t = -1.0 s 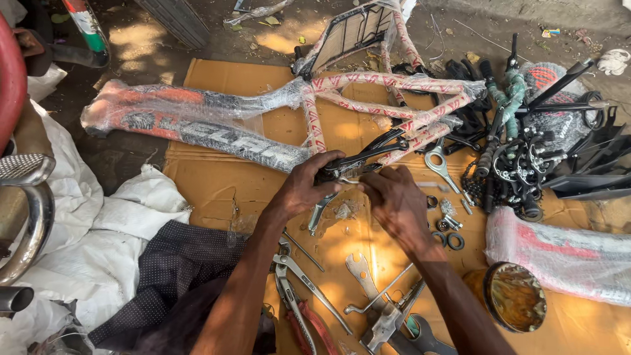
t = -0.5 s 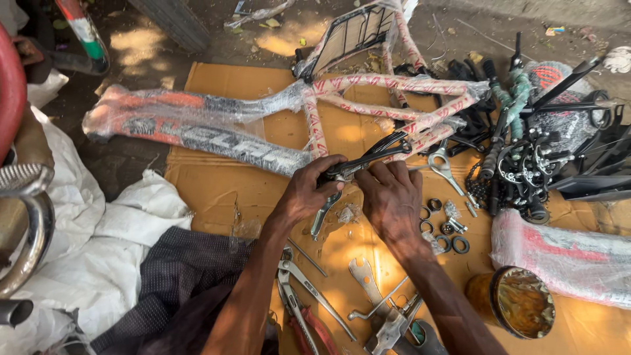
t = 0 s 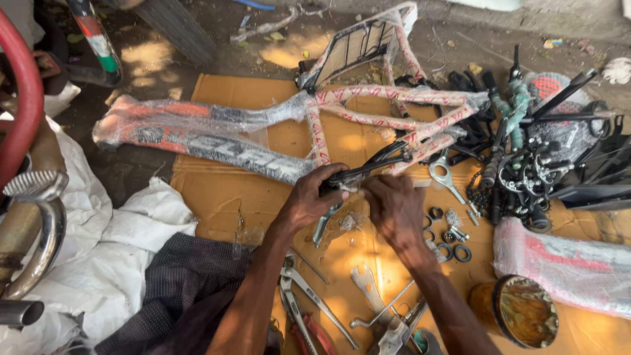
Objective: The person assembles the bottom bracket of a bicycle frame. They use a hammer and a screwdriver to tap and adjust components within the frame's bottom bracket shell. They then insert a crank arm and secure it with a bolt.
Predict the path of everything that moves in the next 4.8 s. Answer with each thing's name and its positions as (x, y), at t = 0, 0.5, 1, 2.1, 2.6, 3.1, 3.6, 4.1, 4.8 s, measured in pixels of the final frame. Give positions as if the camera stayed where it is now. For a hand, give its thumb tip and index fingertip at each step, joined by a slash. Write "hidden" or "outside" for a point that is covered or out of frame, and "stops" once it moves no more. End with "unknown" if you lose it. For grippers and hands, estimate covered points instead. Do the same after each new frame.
plastic-wrapped bicycle frame: (313, 113) (312, 113) (313, 115) (314, 118) (314, 118) (314, 118) (324, 125) (372, 127) (380, 119)
small steel spanner: (353, 189) (350, 192) (351, 188) hidden (325, 304) stops
left hand: (348, 198)/(343, 169) (344, 194)/(343, 166) (346, 196)/(344, 169) (302, 176)/(303, 165) (248, 182)/(236, 173) (226, 190)/(209, 187) (209, 219)/(200, 215) (131, 236)/(173, 224) (113, 270)/(148, 237)
right hand: (363, 194)/(363, 190) (354, 197)/(352, 196) (366, 196)/(363, 191) (369, 285)/(371, 289) (395, 254)/(386, 239) (369, 143)/(376, 140) (319, 160)/(332, 146) (387, 168)/(386, 138) (418, 146)/(397, 106)

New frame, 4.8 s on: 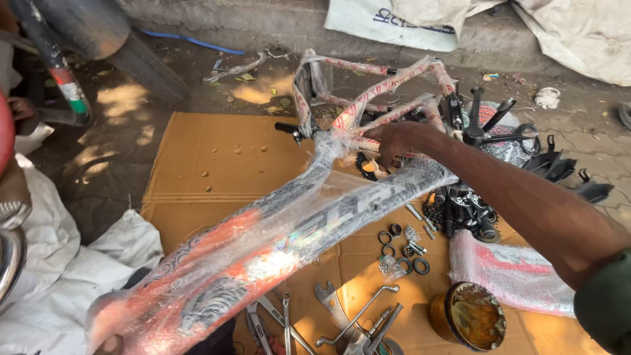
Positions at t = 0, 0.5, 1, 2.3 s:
plastic-wrapped bicycle frame: (345, 146) (323, 122) (335, 148) (347, 137)
dark dotted cloth: (212, 340) (212, 340) (212, 340) outside
left hand: (79, 311)/(119, 275) (178, 295)/(194, 268) (249, 278)/(253, 260) (264, 270)/(275, 260)
right hand: (387, 170)/(365, 134) (344, 126)/(351, 123) (298, 137)/(298, 134) outside/(486, 352)

